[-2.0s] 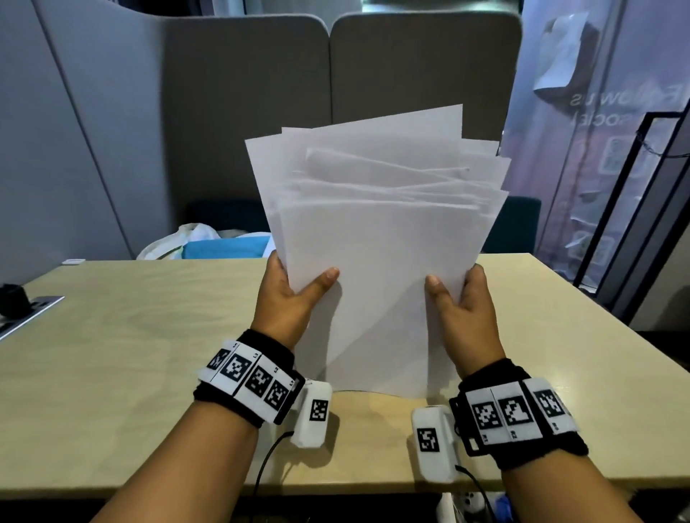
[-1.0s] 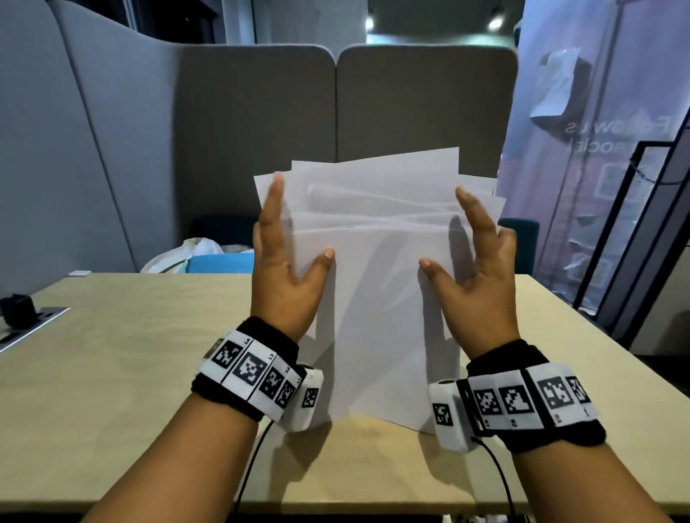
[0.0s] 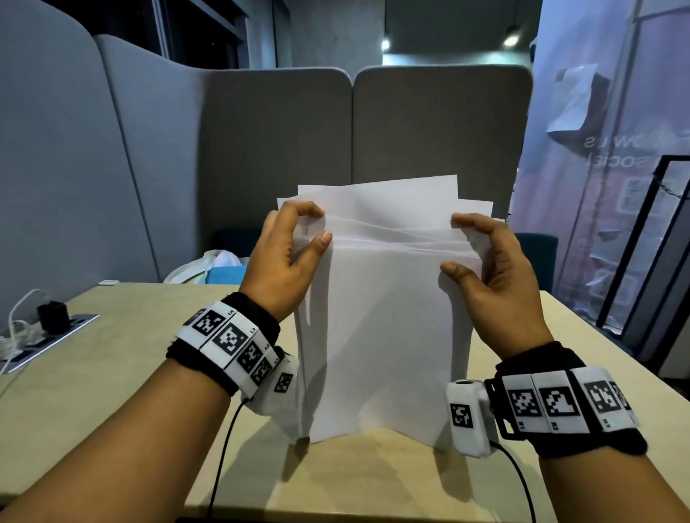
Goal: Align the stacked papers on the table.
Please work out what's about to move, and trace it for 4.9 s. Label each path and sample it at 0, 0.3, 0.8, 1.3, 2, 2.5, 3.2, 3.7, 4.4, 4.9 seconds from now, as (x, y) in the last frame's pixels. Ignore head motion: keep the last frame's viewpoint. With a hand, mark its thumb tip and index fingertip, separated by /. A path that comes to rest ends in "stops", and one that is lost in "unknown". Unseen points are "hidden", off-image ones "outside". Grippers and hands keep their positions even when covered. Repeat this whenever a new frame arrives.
stack of white paper: (386, 311) (386, 308) (393, 315) (394, 320) (393, 318) (392, 316) (384, 323) (382, 333) (387, 334) (389, 326)
left hand: (326, 232)/(323, 214) (322, 234)/(314, 235) (332, 216)/(320, 190) (314, 212)/(308, 198) (341, 232)/(328, 209) (356, 259)/(333, 238) (354, 266)/(298, 215) (351, 258)/(312, 206) (343, 327)/(325, 303) (336, 337)/(323, 324)
right hand: (442, 262)/(455, 221) (447, 251)/(455, 221) (445, 250)/(491, 197) (482, 224)/(487, 218) (435, 246)/(465, 226) (423, 255)/(497, 178) (430, 249)/(451, 212) (422, 260)/(423, 235) (427, 331)/(441, 314) (434, 347)/(442, 331)

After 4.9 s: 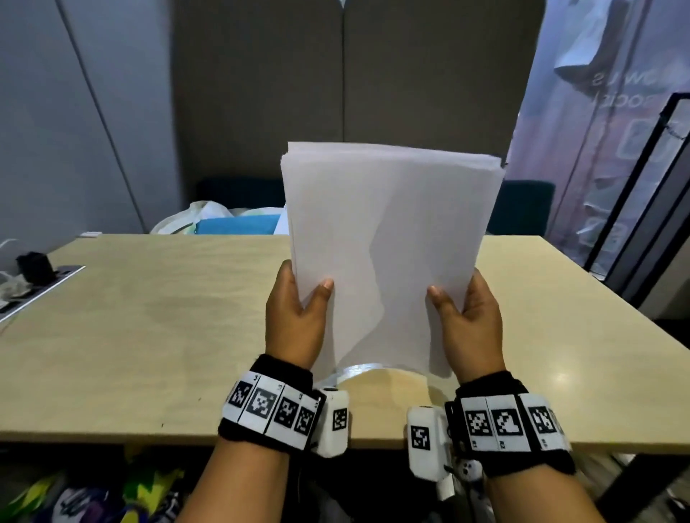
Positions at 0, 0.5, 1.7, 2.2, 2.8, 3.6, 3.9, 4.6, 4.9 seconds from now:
stack of white paper: (387, 264) (384, 289) (384, 291) (385, 291) (387, 292) (378, 288) (379, 289) (378, 279) (380, 289)
left hand: (332, 278)/(319, 263) (326, 291)/(318, 283) (333, 202)/(303, 179) (332, 210)/(298, 183) (327, 301)/(324, 284) (310, 287)/(298, 276) (310, 287)/(298, 272) (308, 268)/(297, 252) (321, 221)/(287, 168)
right hand: (433, 285)/(442, 268) (437, 293)/(444, 288) (444, 221)/(477, 175) (439, 230)/(481, 182) (439, 301)/(441, 287) (431, 288)/(441, 276) (435, 285)/(447, 270) (436, 275)/(441, 268) (434, 241)/(492, 186)

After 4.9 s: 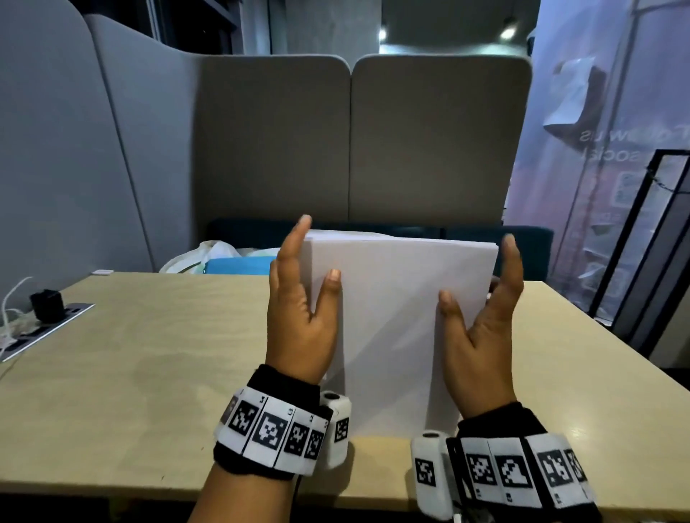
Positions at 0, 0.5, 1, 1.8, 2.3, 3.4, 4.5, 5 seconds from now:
left hand: (337, 269)/(307, 222) (326, 262)/(313, 231) (327, 260)/(304, 231) (329, 267)/(308, 232) (324, 321)/(321, 312) (340, 349)/(321, 328) (317, 336)/(314, 318) (313, 329)/(312, 316)
right hand: (443, 290)/(497, 242) (443, 276)/(474, 240) (446, 273)/(482, 249) (457, 276)/(465, 242) (449, 336)/(449, 321) (441, 334)/(453, 325) (451, 336)/(450, 329) (448, 332)/(449, 320)

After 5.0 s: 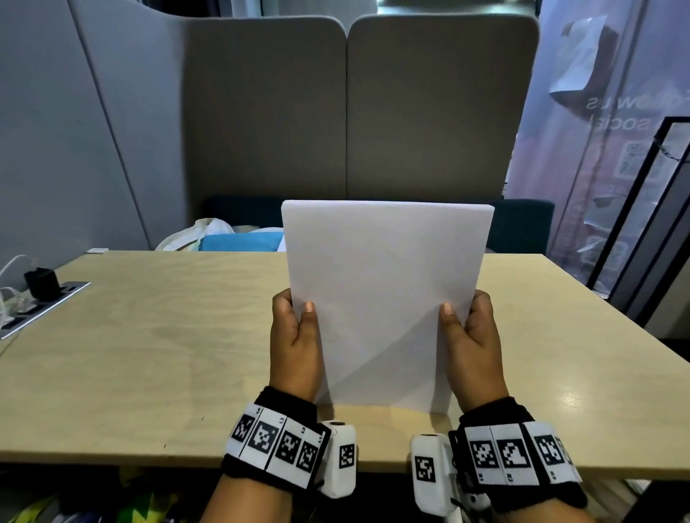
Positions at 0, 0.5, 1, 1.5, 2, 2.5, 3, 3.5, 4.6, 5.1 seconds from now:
stack of white paper: (386, 305) (382, 304) (383, 303) (408, 298) (391, 332) (381, 322) (378, 328) (378, 345) (378, 335) (378, 343)
left hand: (308, 302)/(307, 289) (305, 303)/(306, 293) (310, 308)/(308, 299) (297, 288)/(218, 234) (296, 313)/(293, 289) (277, 312)/(274, 291) (282, 321)/(271, 295) (282, 311)/(274, 275) (273, 319)/(268, 304) (284, 328)/(272, 313)
right hand: (445, 302)/(446, 290) (439, 311)/(439, 299) (430, 325)/(435, 315) (475, 273)/(470, 269) (440, 297)/(465, 247) (457, 323)/(465, 304) (460, 321)/(467, 300) (458, 315)/(461, 285) (467, 324)/(474, 315) (467, 324)/(468, 318)

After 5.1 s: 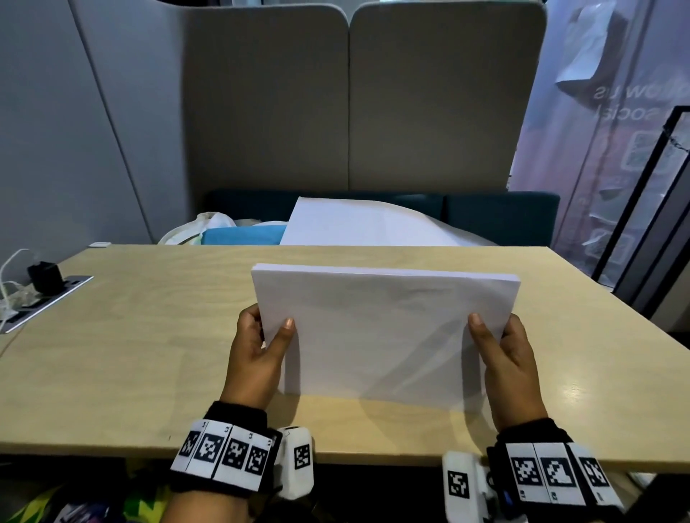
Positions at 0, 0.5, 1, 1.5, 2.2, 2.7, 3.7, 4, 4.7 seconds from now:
stack of white paper: (383, 335) (383, 324) (382, 333) (377, 340) (383, 338) (383, 337) (376, 341) (366, 293) (223, 294)
left hand: (288, 321)/(275, 306) (275, 316)/(280, 310) (272, 311)/(274, 308) (300, 297)/(298, 271) (276, 310)/(275, 299) (277, 315)/(276, 307) (279, 322)/(277, 312) (255, 315)/(222, 301) (164, 286)/(164, 285)
right hand: (474, 317)/(475, 310) (475, 317)/(479, 312) (481, 317)/(488, 311) (446, 303)/(441, 281) (488, 316)/(495, 298) (489, 316)/(483, 313) (400, 270)/(397, 279) (410, 233)/(418, 239) (259, 294)/(264, 306)

